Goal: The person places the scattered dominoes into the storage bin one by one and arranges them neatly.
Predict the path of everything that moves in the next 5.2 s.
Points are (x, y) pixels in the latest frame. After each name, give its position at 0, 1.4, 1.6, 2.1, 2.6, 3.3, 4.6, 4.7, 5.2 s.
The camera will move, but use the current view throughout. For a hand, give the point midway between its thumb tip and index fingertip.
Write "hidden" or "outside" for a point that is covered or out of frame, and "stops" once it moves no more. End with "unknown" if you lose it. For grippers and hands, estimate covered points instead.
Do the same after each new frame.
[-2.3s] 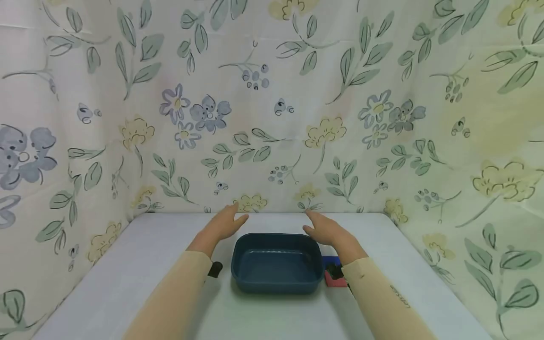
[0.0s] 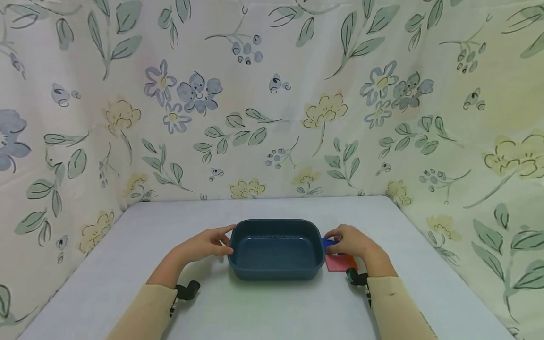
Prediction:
blue domino: (326, 245) (299, 229) (288, 236) (269, 242) (252, 247) (244, 245) stops
right hand: (325, 246) (301, 233) (288, 239) (267, 244) (253, 254) (245, 252) (296, 234) (303, 231) (327, 238)

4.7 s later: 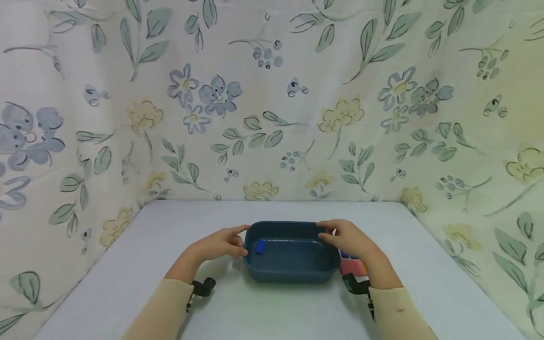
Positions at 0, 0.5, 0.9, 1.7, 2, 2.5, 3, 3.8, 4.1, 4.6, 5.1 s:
blue domino: (344, 254) (344, 254) (344, 254) (341, 247) (342, 234) (320, 227) (280, 240) (262, 248) stops
right hand: (318, 233) (342, 242) (346, 250) (344, 249) (345, 237) (321, 232) (281, 243) (264, 250) (263, 249) (275, 247) (311, 233)

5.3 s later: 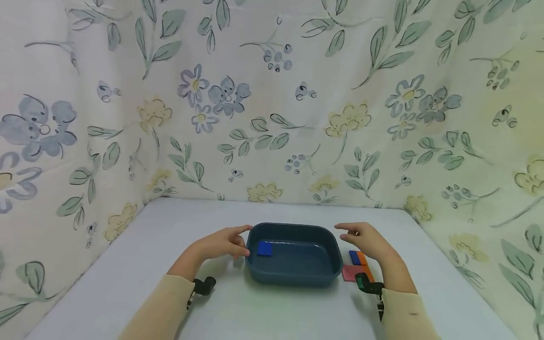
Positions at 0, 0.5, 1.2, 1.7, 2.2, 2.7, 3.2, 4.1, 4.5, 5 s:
blue domino: (354, 258) (354, 258) (352, 255) (353, 257) (349, 253) (346, 233) (312, 232) (274, 245) stops
right hand: (337, 234) (356, 255) (355, 257) (355, 258) (351, 254) (348, 235) (315, 235) (275, 248) stops

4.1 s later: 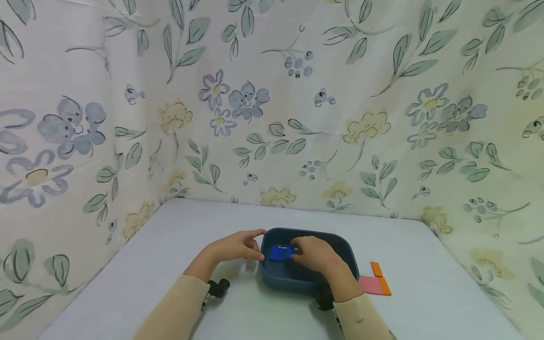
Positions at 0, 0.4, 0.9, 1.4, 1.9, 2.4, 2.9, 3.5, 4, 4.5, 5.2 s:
right hand: (290, 253) (292, 258) (289, 255) (292, 253) (311, 245) (321, 239) (328, 237) (357, 237) (380, 257) (380, 268) (378, 265)

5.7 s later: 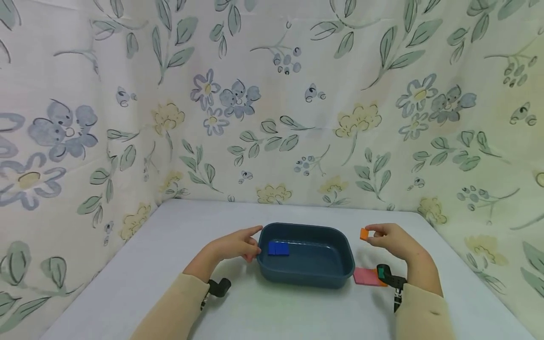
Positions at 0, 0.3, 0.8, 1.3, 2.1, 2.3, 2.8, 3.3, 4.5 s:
orange domino: (364, 234) (345, 229) (312, 237) (296, 247) (292, 249) stops
right hand: (367, 236) (348, 232) (313, 240) (298, 250) (296, 252) (299, 258) (299, 257) (333, 236) (363, 271)

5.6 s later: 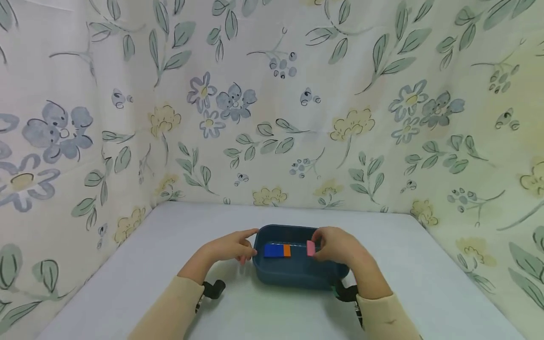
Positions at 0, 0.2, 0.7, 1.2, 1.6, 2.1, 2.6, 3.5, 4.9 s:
pink domino: (311, 248) (285, 260) (270, 265) stops
pink domino: (360, 277) (360, 277) (360, 277) (360, 277) (360, 277) (360, 277) (360, 277) (360, 277) (352, 239)
right hand: (314, 252) (288, 262) (272, 268) (270, 266) (268, 265) (268, 266) (276, 260) (352, 248) (355, 246)

